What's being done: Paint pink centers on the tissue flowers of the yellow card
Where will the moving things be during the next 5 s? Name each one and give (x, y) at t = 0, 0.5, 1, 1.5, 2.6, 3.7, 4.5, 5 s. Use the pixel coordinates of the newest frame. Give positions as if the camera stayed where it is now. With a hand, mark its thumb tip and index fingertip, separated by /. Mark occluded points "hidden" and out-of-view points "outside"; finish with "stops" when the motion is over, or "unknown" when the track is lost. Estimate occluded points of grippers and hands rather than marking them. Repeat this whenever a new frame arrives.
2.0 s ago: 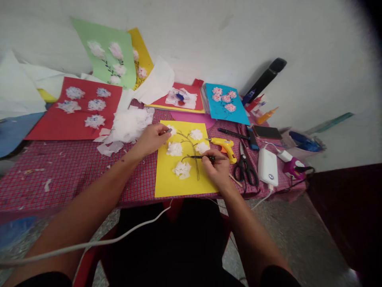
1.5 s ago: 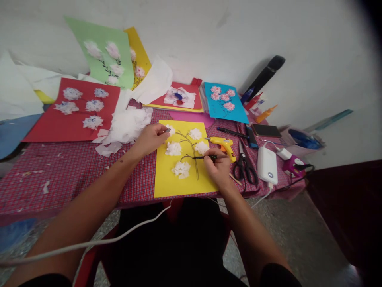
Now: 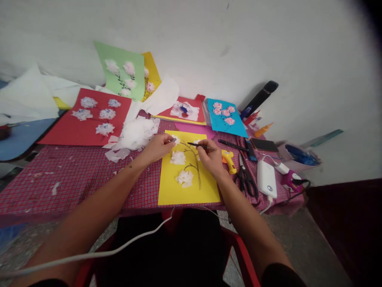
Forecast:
black pen: (201, 145) (201, 151) (204, 148) (200, 153) (199, 154) (204, 147) (215, 142) (214, 145)
left hand: (176, 144)/(175, 144) (177, 144)/(175, 143) (177, 143)/(175, 143) (176, 144)/(174, 142) (176, 144)/(174, 141) (175, 140)/(174, 138) (173, 138)/(175, 134) (174, 140)/(173, 134)
right hand: (199, 148)/(198, 146) (198, 153)/(197, 152) (202, 151)/(200, 148) (199, 155)/(196, 154) (197, 155)/(195, 154) (202, 150)/(201, 147) (215, 144)/(214, 141) (214, 144)/(215, 143)

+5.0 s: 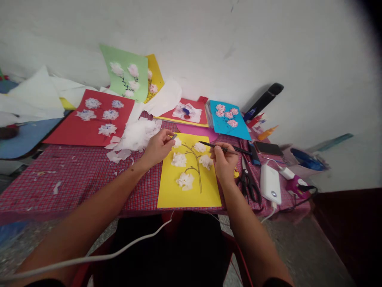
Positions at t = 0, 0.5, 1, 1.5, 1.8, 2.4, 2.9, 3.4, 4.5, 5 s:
black pen: (216, 147) (209, 149) (209, 151) (209, 152) (210, 149) (227, 165) (222, 189) (221, 185) stops
clear pen cap: (173, 138) (181, 146) (188, 151) (189, 153) (190, 150) (216, 155) hidden hidden hidden hidden
left hand: (175, 142)/(175, 136) (180, 148)/(182, 147) (185, 153)/(189, 152) (185, 155)/(188, 156) (187, 153)/(190, 151) (172, 133)/(171, 140) (174, 130)/(173, 135) (159, 189)/(163, 183) (151, 220)/(160, 204) (147, 217)/(160, 207)
right hand: (216, 147)/(217, 146) (210, 149)/(209, 148) (209, 151)/(208, 149) (207, 151)/(208, 151) (209, 149)/(208, 149) (225, 176)/(223, 169) (213, 189)/(215, 176) (214, 185)/(216, 176) (224, 191)/(220, 186) (222, 202)/(219, 198)

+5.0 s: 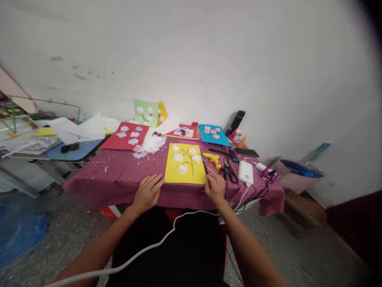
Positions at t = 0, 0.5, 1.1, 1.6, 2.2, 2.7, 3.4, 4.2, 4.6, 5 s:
left hand: (157, 189)/(166, 179) (157, 189)/(166, 179) (158, 188)/(166, 180) (158, 189)/(166, 179) (157, 189)/(166, 181) (160, 188)/(168, 178) (166, 190)/(173, 180) stops
right hand: (208, 180)/(205, 177) (208, 181)/(204, 178) (202, 183)/(201, 179) (201, 185)/(200, 182) (202, 183)/(201, 182) (207, 176)/(204, 177) (203, 165)/(201, 166) (204, 165)/(202, 163) (202, 164)/(200, 161) (204, 165)/(203, 164)

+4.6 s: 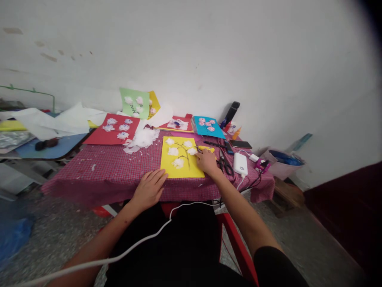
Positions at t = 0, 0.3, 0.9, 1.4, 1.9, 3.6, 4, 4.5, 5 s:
left hand: (162, 187)/(169, 175) (161, 187)/(169, 176) (165, 181)/(169, 175) (182, 164)/(184, 158) (191, 159)/(191, 156) (195, 160)/(195, 156) stops
right hand: (198, 158)/(196, 155) (200, 158)/(199, 157) (202, 151)/(200, 152) (213, 151)/(215, 154) (211, 154)/(213, 158) unknown

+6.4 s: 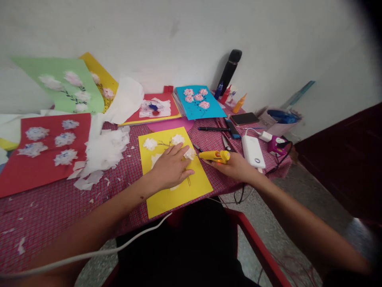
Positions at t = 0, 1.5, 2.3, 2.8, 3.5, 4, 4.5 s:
yellow hot glue gun: (215, 156) (216, 156) (220, 157) (213, 157) (208, 154) (224, 152) (250, 139)
left hand: (193, 172)/(189, 164) (196, 169)/(192, 159) (196, 172)/(194, 164) (195, 171)/(193, 163) (196, 171)/(193, 161) (195, 171)/(192, 162) (176, 168)/(175, 162)
right hand: (212, 163)/(207, 158) (213, 163)/(209, 159) (217, 165)/(211, 160) (211, 164)/(207, 161) (208, 160)/(209, 163) (221, 163)/(223, 164) (242, 147)/(244, 155)

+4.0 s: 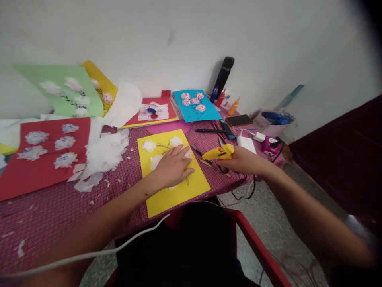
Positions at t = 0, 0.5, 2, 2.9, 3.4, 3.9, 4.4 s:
yellow hot glue gun: (220, 152) (243, 139) (203, 133) (194, 144) (197, 131) (215, 129) (218, 129)
left hand: (193, 171)/(190, 162) (175, 168)/(174, 163) (144, 162)/(145, 164) stops
right hand: (217, 162)/(220, 164) (235, 146)/(238, 154) (201, 136)/(207, 144) (194, 150)/(197, 147) (195, 137)/(204, 139) (212, 139)/(217, 138) (219, 128)/(218, 134)

